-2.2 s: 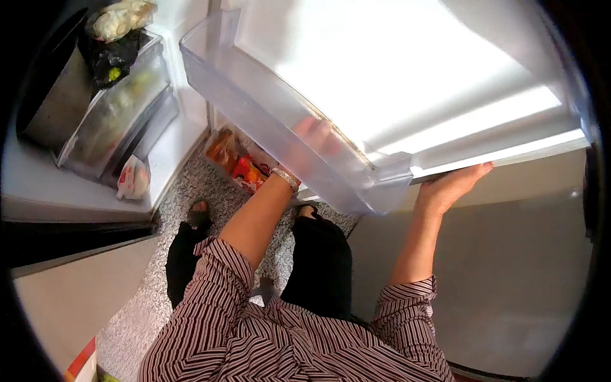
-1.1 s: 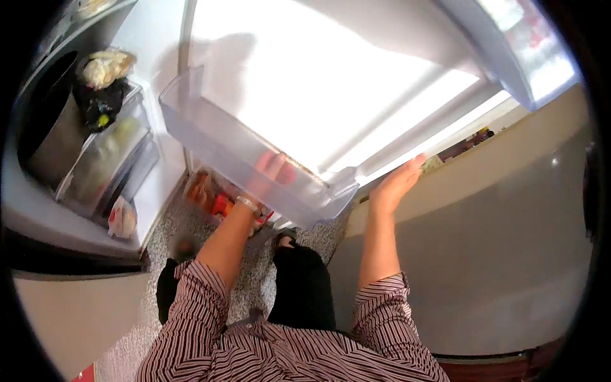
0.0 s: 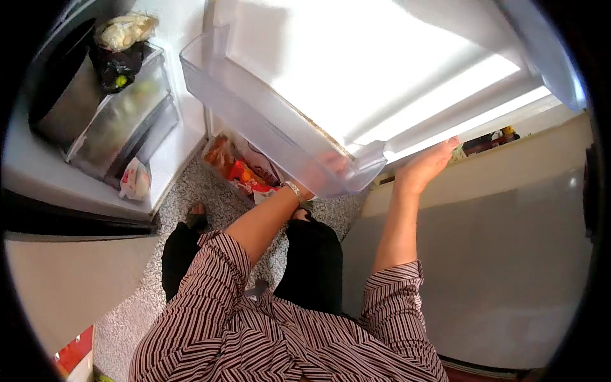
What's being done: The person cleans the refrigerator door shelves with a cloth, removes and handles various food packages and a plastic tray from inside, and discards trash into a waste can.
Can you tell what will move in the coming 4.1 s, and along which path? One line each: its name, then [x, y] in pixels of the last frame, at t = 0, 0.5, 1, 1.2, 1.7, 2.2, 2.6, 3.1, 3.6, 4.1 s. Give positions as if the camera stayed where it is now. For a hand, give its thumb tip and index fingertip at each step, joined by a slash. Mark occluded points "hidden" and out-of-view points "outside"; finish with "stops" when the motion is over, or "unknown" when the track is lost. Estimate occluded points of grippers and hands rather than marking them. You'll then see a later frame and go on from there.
white-lined refrigerator door: [368, 67] [380, 52] [369, 47] [369, 47] [369, 47] [350, 28] [355, 50] [351, 51] stops
green cleaning cloth: [457, 153] [442, 143] [341, 233] [300, 268] [294, 256] [248, 194] [290, 154] [289, 145] [300, 160] [304, 177]
left hand: [345, 160]/[345, 169] [282, 197]/[281, 207] [333, 249]/[328, 200] [315, 259]/[309, 227] [291, 235]/[306, 221] [273, 186]/[269, 170] [309, 136]/[309, 129] [307, 135]/[307, 129] [311, 140]/[310, 135] [321, 150]/[318, 143]
right hand: [458, 140]/[442, 128] [435, 135]/[426, 126] [342, 229]/[337, 215] [332, 239]/[335, 227] [320, 231]/[320, 217] [473, 99]/[474, 95] [484, 105]/[477, 98] [485, 106]/[479, 95] stops

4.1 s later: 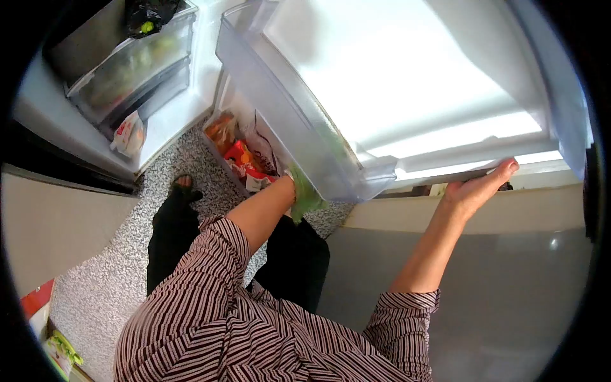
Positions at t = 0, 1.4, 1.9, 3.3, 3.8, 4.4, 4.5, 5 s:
white-lined refrigerator door: [401, 67] [403, 62] [398, 55] [428, 79] [421, 82] [420, 83] [422, 80] [431, 84]
green cleaning cloth: [313, 181] [293, 145] [277, 138] [297, 112] [323, 130] [336, 158] [340, 160] [289, 81]
left hand: [338, 158]/[336, 151] [325, 132]/[321, 126] [311, 125]/[305, 120] [294, 125]/[299, 119] [331, 154]/[342, 147] [337, 191]/[358, 172] [339, 194]/[361, 172] [298, 82]/[291, 61]
right hand: [516, 163]/[510, 149] [510, 163]/[505, 155] [512, 163]/[504, 156] [511, 165]/[498, 164] [514, 172]/[500, 165] [511, 170]/[500, 167] [511, 173]/[501, 164] [515, 180]/[502, 163]

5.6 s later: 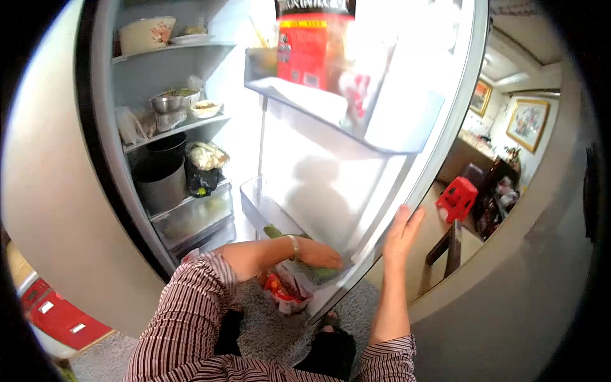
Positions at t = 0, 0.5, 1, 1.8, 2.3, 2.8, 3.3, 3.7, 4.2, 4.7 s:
green cleaning cloth: [313, 265] [249, 309] [246, 335] [220, 324] [190, 313] [164, 326] [152, 330] [157, 333] [182, 333] [195, 284]
red and black hotpot seasoning bag: [311, 40] [311, 40] [312, 32] outside [170, 198] [172, 287] [152, 303] [150, 301] [157, 288] [185, 249]
left hand: [339, 270]/[339, 267] [257, 305]/[268, 304] [248, 318]/[254, 325] [225, 302]/[238, 297] [184, 299]/[192, 243] [166, 298]/[154, 268] [124, 278]/[135, 263] [124, 282]/[137, 269] [148, 292]/[161, 288] [171, 260]/[194, 254]
right hand: [404, 207]/[411, 201] [456, 178]/[475, 154] [342, 15]/[357, 21] outside [203, 134]/[205, 118] [167, 278]/[154, 254] [142, 307]/[127, 287] [149, 320]/[132, 297] [276, 329]/[271, 316] [278, 272]/[278, 266]

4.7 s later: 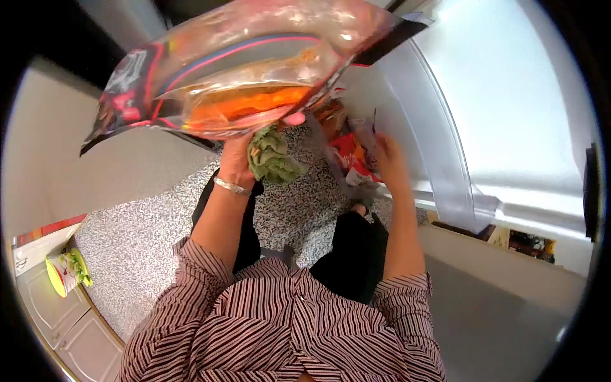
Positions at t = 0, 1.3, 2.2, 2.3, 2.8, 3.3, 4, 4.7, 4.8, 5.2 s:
green cleaning cloth: [272, 158] hidden hidden hidden [256, 159] [235, 236] [224, 294] [232, 288] [228, 277] [233, 268]
red and black hotpot seasoning bag: [253, 81] [233, 135] [252, 128] [263, 130] [300, 112] [292, 170] [186, 231] [185, 230] [212, 225] [252, 199]
orange seasoning block in clear wrap: [329, 119] hidden hidden hidden [366, 173] outside hidden hidden hidden hidden
left hand: [235, 113]/[273, 97] [237, 112]/[257, 106] [248, 113]/[260, 107] [248, 114]/[258, 105] [253, 125]/[256, 100] [220, 200]/[219, 115] [198, 278]/[210, 214] [215, 258]/[197, 179] [214, 250]/[211, 173] [208, 246]/[203, 157]
right hand: [375, 146]/[377, 137] [342, 116]/[342, 111] [341, 112]/[340, 113] [343, 110]/[343, 107] [373, 190]/[371, 166] [473, 361]/[529, 327] unknown

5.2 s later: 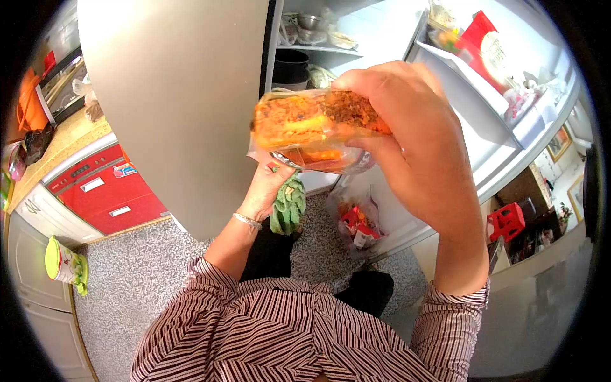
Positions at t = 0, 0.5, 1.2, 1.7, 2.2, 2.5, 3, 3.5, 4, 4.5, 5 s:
green cleaning cloth: [288, 205] [284, 206] [285, 208] [306, 230] [315, 236] [314, 247] [324, 244] [337, 237] [338, 241] [336, 247] [339, 243]
red and black hotpot seasoning bag: [310, 158] [315, 160] [298, 160] [321, 157] [343, 171] [353, 210] [372, 225] [352, 185] [347, 196] [351, 192] [354, 187]
orange seasoning block in clear wrap: [320, 119] [318, 124] [312, 126] [322, 122] [356, 150] [366, 194] [385, 211] [371, 174] [366, 185] [361, 184] [365, 178]
left hand: [292, 165]/[292, 147] [285, 164]/[283, 146] [291, 169]/[300, 148] [310, 180]/[321, 170] [330, 192]/[336, 179] [338, 224]/[343, 220] [342, 229]/[344, 231] [349, 222]/[349, 225] [352, 226]/[354, 228] [349, 228]/[349, 232] [351, 226]/[353, 228]
right hand: [367, 130]/[354, 85] [371, 136]/[359, 87] [350, 144]/[353, 103] [360, 141]/[343, 108] [368, 182]/[381, 141] [369, 215]/[381, 202] [380, 226]/[390, 223] [359, 178]/[363, 180] [356, 186]/[365, 187] [352, 191]/[362, 192] [355, 183]/[364, 188]

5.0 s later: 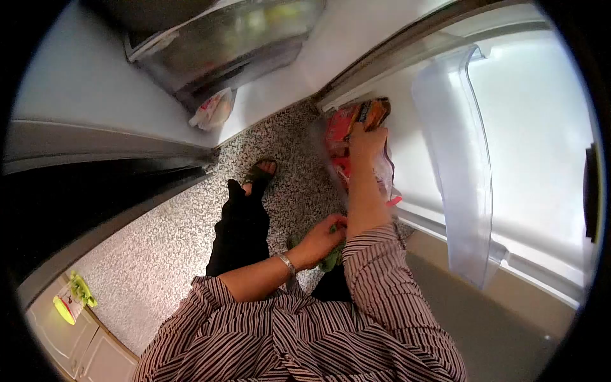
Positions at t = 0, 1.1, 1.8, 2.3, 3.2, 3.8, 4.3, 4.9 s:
green cleaning cloth: [327, 259] [323, 259] [323, 238] [341, 249] [404, 367] [408, 342] [408, 339] [412, 337]
orange seasoning block in clear wrap: [374, 113] [367, 125] [353, 110] hidden hidden hidden hidden hidden
left hand: [347, 231]/[350, 223] [349, 232]/[351, 225] [343, 217]/[342, 207] [351, 269]/[355, 240] outside unknown
right hand: [357, 123]/[371, 129] [342, 132]/[356, 139] [333, 121]/[345, 120] [333, 253]/[332, 236] [429, 361]/[447, 353] [432, 336]/[441, 325] [431, 332]/[437, 322] [433, 330]/[439, 320]

